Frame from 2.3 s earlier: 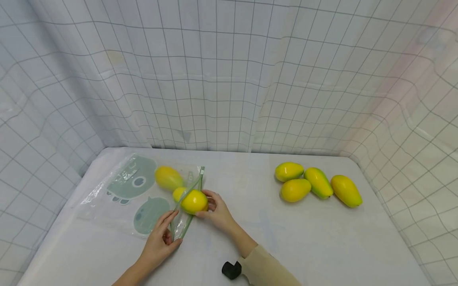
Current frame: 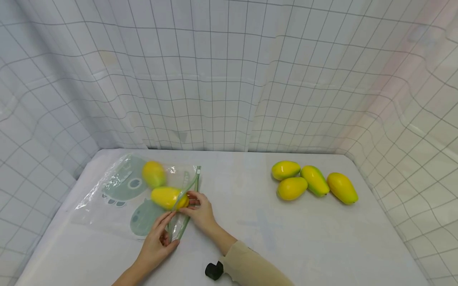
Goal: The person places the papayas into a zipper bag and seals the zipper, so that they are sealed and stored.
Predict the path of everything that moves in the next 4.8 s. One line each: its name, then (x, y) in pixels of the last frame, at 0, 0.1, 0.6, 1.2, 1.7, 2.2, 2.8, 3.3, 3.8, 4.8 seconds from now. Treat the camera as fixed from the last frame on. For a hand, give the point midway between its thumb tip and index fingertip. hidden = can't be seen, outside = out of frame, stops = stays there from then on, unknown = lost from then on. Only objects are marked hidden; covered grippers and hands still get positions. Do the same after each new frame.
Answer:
right hand: (176, 200) (177, 200) (191, 195) (232, 179) (280, 169) (319, 173) (342, 184) (346, 189) (344, 192) (342, 191)

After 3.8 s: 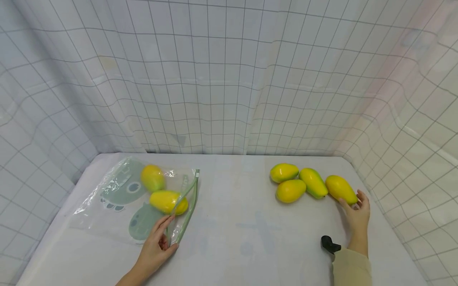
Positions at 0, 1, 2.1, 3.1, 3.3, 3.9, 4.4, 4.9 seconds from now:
yellow-green papaya: (341, 190) (340, 189) (306, 173) (241, 189) (229, 195) (208, 205) (200, 203) (195, 202)
right hand: (343, 193) (340, 193) (306, 179) (242, 194) (231, 200) (209, 207) (201, 205) (195, 204)

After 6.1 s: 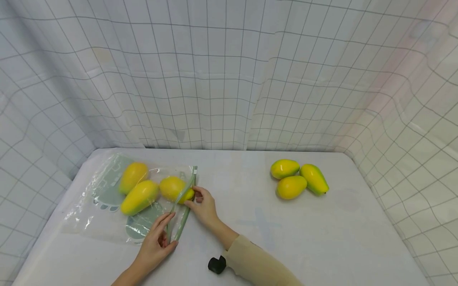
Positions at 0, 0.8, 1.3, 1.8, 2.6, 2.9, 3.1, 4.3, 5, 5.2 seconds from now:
right hand: (181, 194) (179, 192) (184, 191) (204, 183) (263, 169) (286, 169) (297, 170) (319, 182) (313, 184) (312, 185)

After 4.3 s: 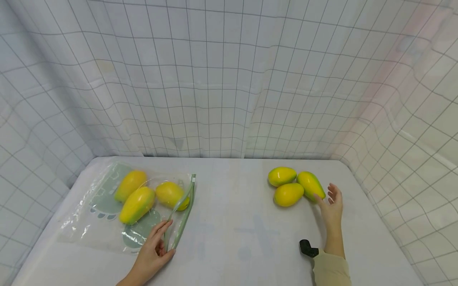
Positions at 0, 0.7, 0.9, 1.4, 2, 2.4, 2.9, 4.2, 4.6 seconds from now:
yellow-green papaya: (311, 186) (311, 186) (311, 186) (311, 186) (310, 178) (287, 175) (249, 184) (200, 209) (193, 210)
right hand: (315, 188) (310, 191) (309, 191) (309, 190) (309, 184) (286, 181) (250, 189) (201, 210) (193, 210)

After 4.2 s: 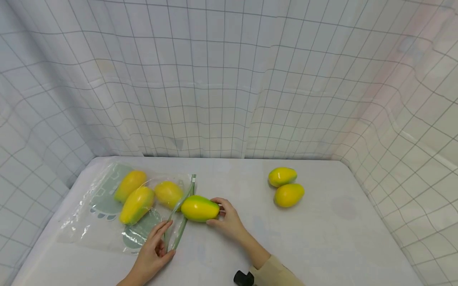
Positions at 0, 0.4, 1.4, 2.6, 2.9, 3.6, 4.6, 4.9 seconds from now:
yellow-green papaya: (200, 209) (193, 210) (175, 208) (165, 209) stops
right hand: (201, 210) (193, 210) (178, 208) (174, 208) (174, 210) (202, 193) (288, 176) (294, 181)

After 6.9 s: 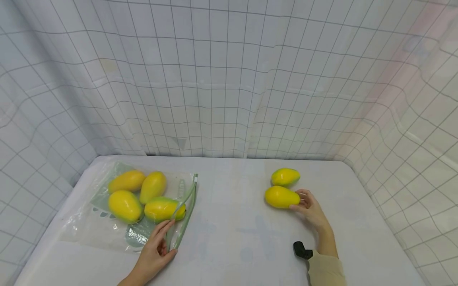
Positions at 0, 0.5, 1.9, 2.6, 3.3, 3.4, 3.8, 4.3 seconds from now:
yellow-green papaya: (282, 198) (261, 197) (205, 201) (193, 200) (180, 196) stops
right hand: (285, 198) (265, 198) (209, 199) (197, 201) (184, 202) stops

